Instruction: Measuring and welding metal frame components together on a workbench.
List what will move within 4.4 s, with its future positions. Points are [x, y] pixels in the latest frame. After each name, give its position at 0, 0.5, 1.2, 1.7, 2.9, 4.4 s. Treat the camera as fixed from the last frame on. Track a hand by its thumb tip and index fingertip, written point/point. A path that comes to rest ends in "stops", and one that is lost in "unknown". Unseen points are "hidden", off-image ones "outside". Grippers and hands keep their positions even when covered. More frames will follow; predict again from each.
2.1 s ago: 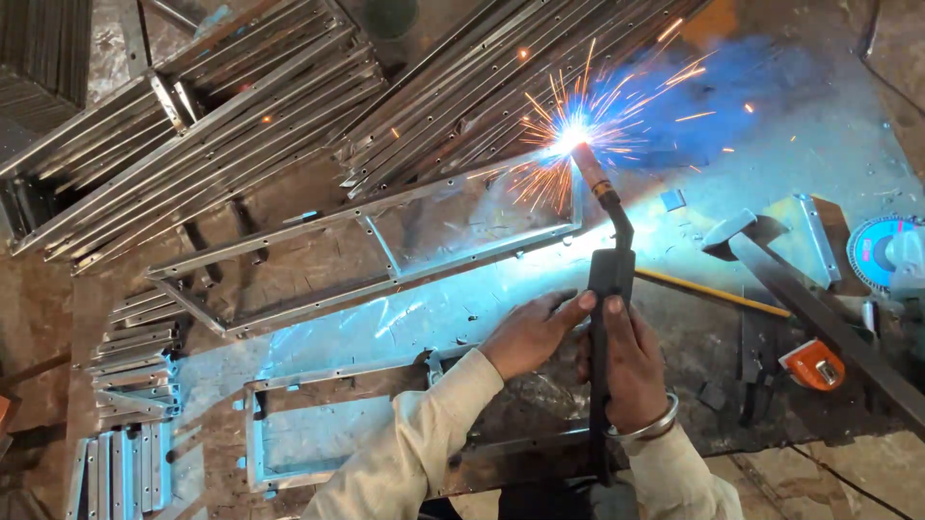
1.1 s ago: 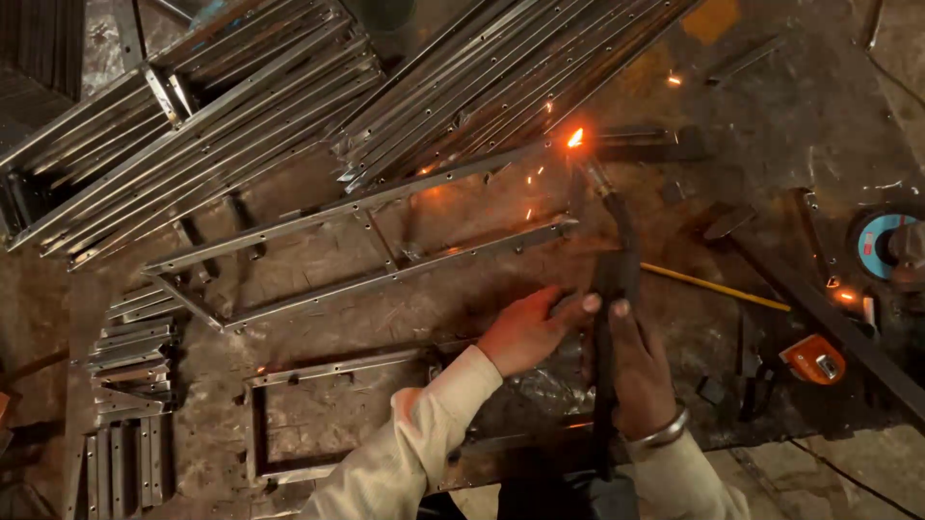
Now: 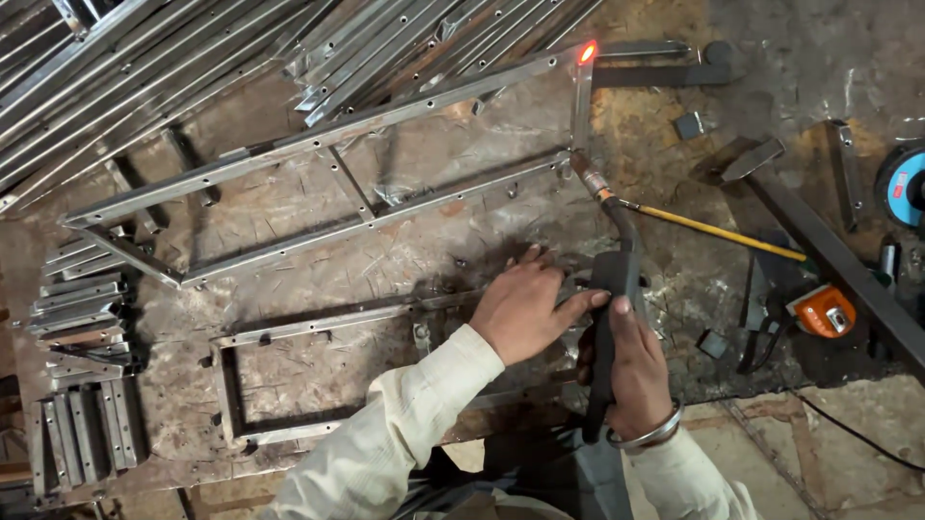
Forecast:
black MIG welding torch: [616, 274] [613, 272] [617, 274] [620, 275] [621, 276] [166, 349]
left hand: [598, 303]/[548, 294] [597, 299]/[560, 282] [603, 301]/[572, 274] [607, 306]/[559, 277] [608, 302]/[565, 279] [121, 403]/[153, 346]
right hand: [624, 301]/[593, 314] [626, 301]/[591, 310] [629, 302]/[592, 307] [631, 304]/[597, 313] [633, 304]/[597, 309] [183, 403]/[205, 356]

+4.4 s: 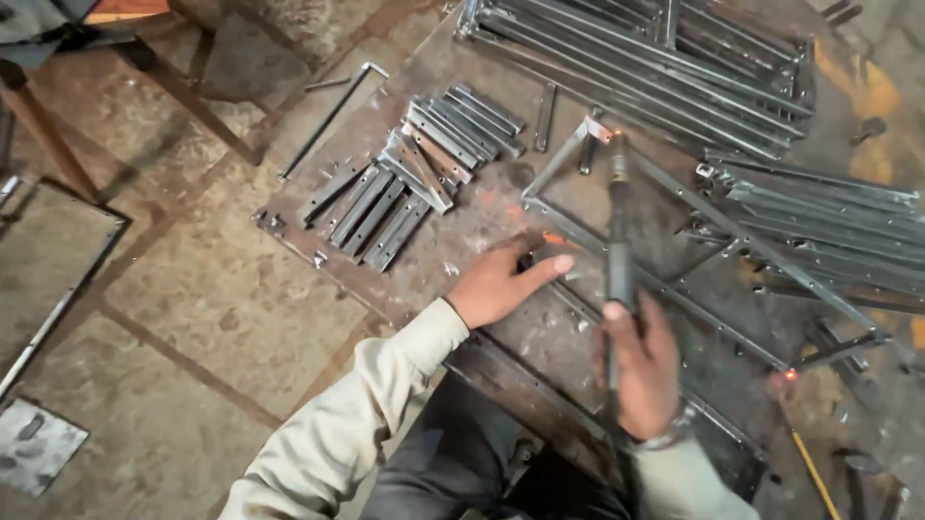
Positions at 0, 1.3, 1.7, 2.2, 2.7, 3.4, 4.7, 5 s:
black MIG welding torch: [620, 267] [568, 234] [569, 235] [568, 236] [566, 237] [566, 236] [565, 243] [542, 280]
left hand: [563, 266]/[551, 239] [549, 241]/[541, 234] [549, 242]/[536, 228] [548, 244]/[525, 238] [549, 245]/[528, 243] [548, 248]/[523, 242] [545, 248]/[528, 239] [526, 287]/[486, 253]
right hand: [609, 308]/[608, 287] [557, 272]/[573, 254] [558, 270]/[576, 250] [557, 272]/[575, 259] [555, 270]/[572, 257] [555, 272]/[571, 261] [553, 280]/[574, 263] [540, 318]/[565, 295]

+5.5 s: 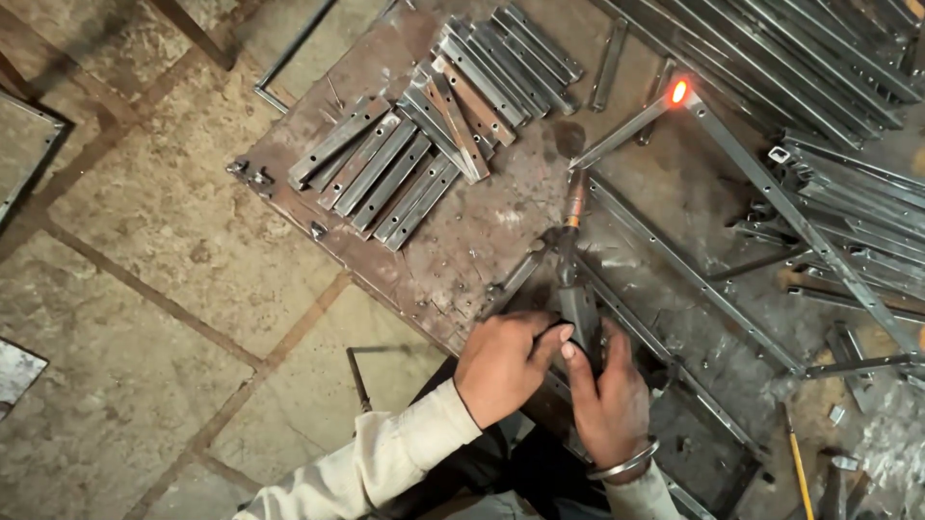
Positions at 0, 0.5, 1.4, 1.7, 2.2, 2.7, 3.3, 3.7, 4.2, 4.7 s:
black MIG welding torch: [577, 300] [577, 296] [569, 294] [569, 295] [593, 316] [735, 422] [772, 399] [764, 386] stops
left hand: [569, 334]/[550, 340] [568, 324]/[557, 327] [562, 323]/[554, 323] [561, 325]/[553, 325] [592, 358]/[574, 355] [765, 481]/[746, 443] [808, 428]/[783, 376] [796, 415]/[760, 369] [796, 411]/[759, 367] [786, 408]/[741, 362]
right hand: [569, 344]/[600, 317] [571, 338]/[596, 315] [564, 339]/[588, 309] [563, 338]/[583, 309] [593, 370]/[614, 335] [735, 468]/[722, 467] [769, 429]/[735, 409] [763, 417]/[724, 398] stops

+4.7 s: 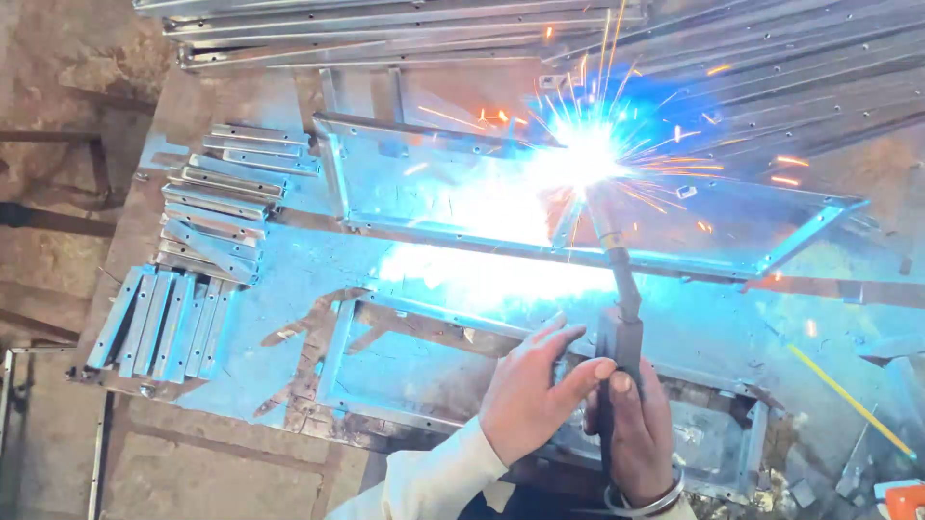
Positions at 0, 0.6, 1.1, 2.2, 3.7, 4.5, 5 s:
black MIG welding torch: [622, 335] [623, 334] [627, 334] [641, 344] [587, 364] stops
left hand: [605, 369]/[577, 327] [608, 369]/[577, 325] [611, 366]/[589, 325] [619, 380]/[589, 331] [570, 384]/[572, 384] [575, 385]/[572, 396] [571, 387]/[573, 380]
right hand: [623, 373]/[600, 370] [627, 374]/[604, 364] [627, 365]/[607, 359] [643, 387]/[621, 377] [587, 403]/[598, 382] stops

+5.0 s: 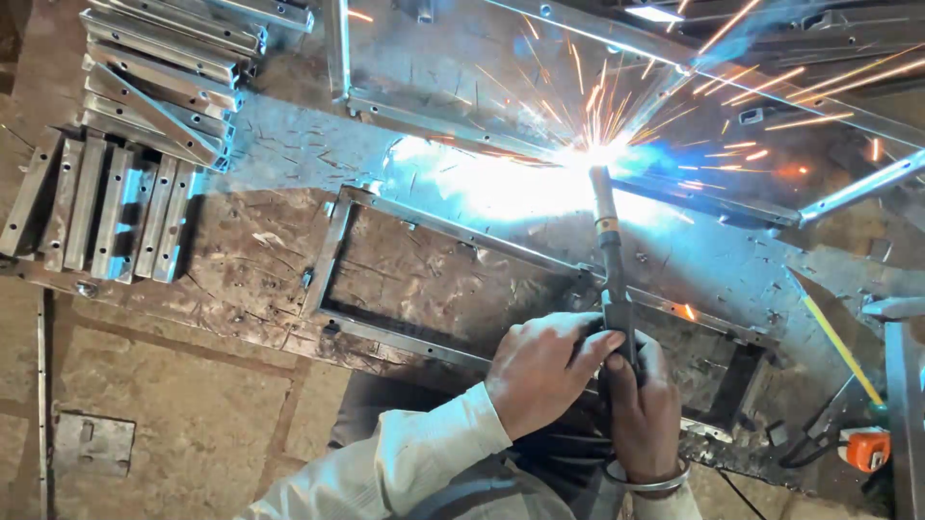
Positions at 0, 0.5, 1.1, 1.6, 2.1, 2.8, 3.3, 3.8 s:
black MIG welding torch: [617, 311] [622, 310] [620, 310] [626, 310] [623, 312] [772, 518] outside hidden
left hand: [617, 338]/[611, 328] [620, 339]/[598, 342] [617, 337]/[608, 327] [624, 341]/[599, 343] [622, 338]/[607, 331] [657, 466]/[636, 437] [628, 471]/[619, 439] [613, 412]/[585, 359]
right hand: [614, 351]/[619, 332] [618, 353]/[625, 332] [616, 350]/[620, 334] [624, 353]/[626, 335] [622, 354]/[621, 333] outside outside [713, 397]/[722, 386]

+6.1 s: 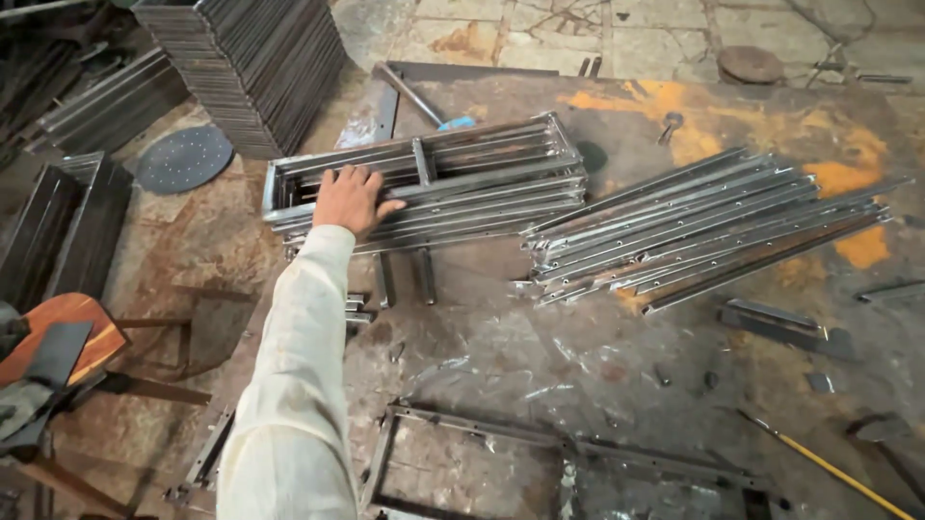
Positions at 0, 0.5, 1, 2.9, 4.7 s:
long drilled steel tube: hidden hidden hidden [889, 451] [622, 465]
long drilled steel tube: hidden hidden hidden [909, 464] outside
left hand: [402, 203]/[375, 178] [381, 142]/[347, 108] [503, 509]/[493, 463] outside/[355, 514] outside/[369, 509]

